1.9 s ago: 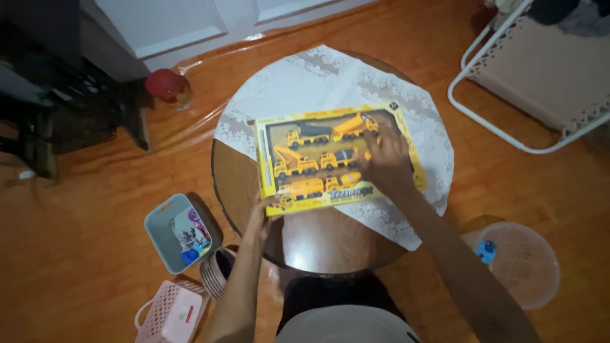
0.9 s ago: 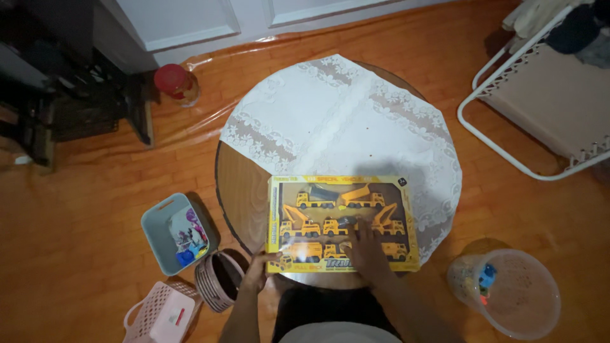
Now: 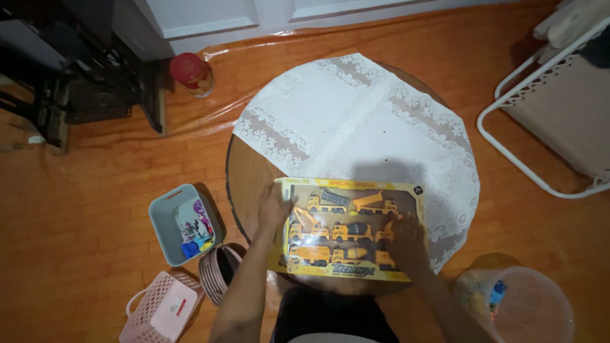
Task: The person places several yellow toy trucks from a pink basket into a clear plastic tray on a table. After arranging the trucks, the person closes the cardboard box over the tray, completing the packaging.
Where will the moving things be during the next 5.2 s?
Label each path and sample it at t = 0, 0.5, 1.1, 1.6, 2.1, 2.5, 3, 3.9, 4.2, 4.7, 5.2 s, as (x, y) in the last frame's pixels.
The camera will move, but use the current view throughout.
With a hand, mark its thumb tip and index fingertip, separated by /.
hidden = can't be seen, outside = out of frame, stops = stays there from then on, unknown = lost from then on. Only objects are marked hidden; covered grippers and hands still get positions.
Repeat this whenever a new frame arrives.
yellow boxed toy truck set: (349, 229) (355, 225) (354, 225) (356, 225) (356, 226) (356, 226) (356, 223) (357, 223) (358, 227) (351, 221) (346, 206)
left hand: (295, 198)/(282, 181) (292, 190)/(286, 175) (297, 179)/(283, 175) (286, 178)/(288, 178) (287, 182)/(285, 179) (296, 180)/(293, 180) (294, 178)/(294, 175) (286, 210)/(284, 205) (301, 230)/(281, 225) (292, 218)/(277, 208) (320, 220)/(282, 190)
right hand: (384, 239)/(395, 213) (347, 225)/(355, 200) (347, 226)/(353, 201) (346, 226)/(353, 201) (347, 225)/(353, 200) (346, 224)/(353, 200) (346, 221)/(356, 198) (378, 210)/(391, 190) (380, 212)/(397, 194) (399, 215)/(432, 204) (388, 203)/(390, 199)

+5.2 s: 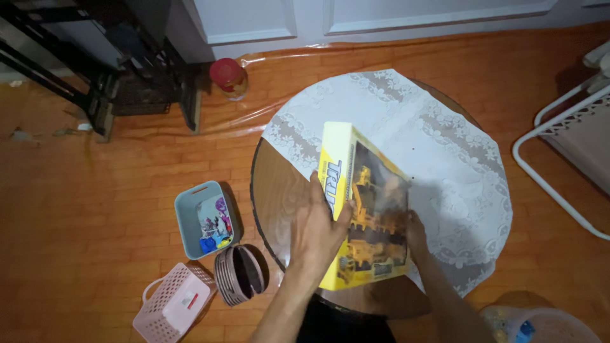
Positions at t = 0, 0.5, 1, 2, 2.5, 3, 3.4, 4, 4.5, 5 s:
yellow boxed toy truck set: (365, 208) (379, 211) (408, 204) (423, 206) (424, 204) (422, 205) (421, 208) (407, 202) (335, 211) (344, 198)
left hand: (345, 209)/(310, 180) (402, 221)/(351, 162) (416, 224)/(391, 163) (442, 227)/(412, 172) (449, 271)/(417, 216) (466, 303)/(428, 237) (454, 294)/(428, 223) (468, 298)/(397, 203) (299, 213)/(285, 188) (279, 197)/(286, 188)
right hand: (405, 212)/(407, 209) (413, 165)/(409, 151) (391, 151)/(395, 119) (411, 155)/(414, 121) (414, 148)/(413, 119) (406, 144)/(405, 118) (398, 151)/(409, 116) (407, 160)/(417, 125) (355, 219)/(362, 189) (404, 208)/(418, 207)

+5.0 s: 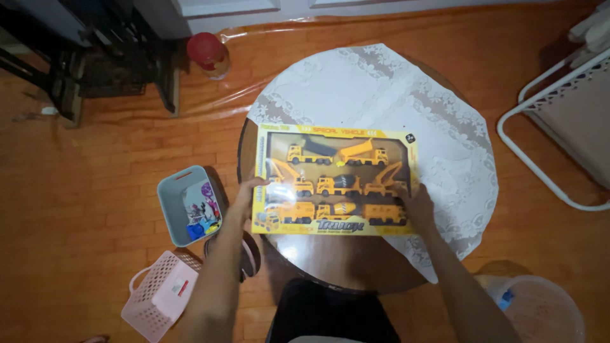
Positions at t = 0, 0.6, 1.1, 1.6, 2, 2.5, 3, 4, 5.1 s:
yellow boxed toy truck set: (335, 180) (352, 195) (351, 197) (346, 202) stops
left hand: (267, 182)/(274, 173) (300, 180)/(282, 168) (312, 211)/(294, 188) (312, 211)/(295, 188) (305, 236)/(297, 220) (301, 264)/(289, 242) (289, 277)/(279, 253) (280, 269)/(275, 261) (307, 255)/(297, 241)
right hand: (397, 189)/(410, 188) (408, 203)/(421, 198) (397, 220)/(416, 201) (402, 219)/(413, 201) (412, 236)/(421, 218) (398, 260)/(406, 238) (365, 255)/(364, 239) (370, 259)/(369, 235) (402, 264)/(412, 244)

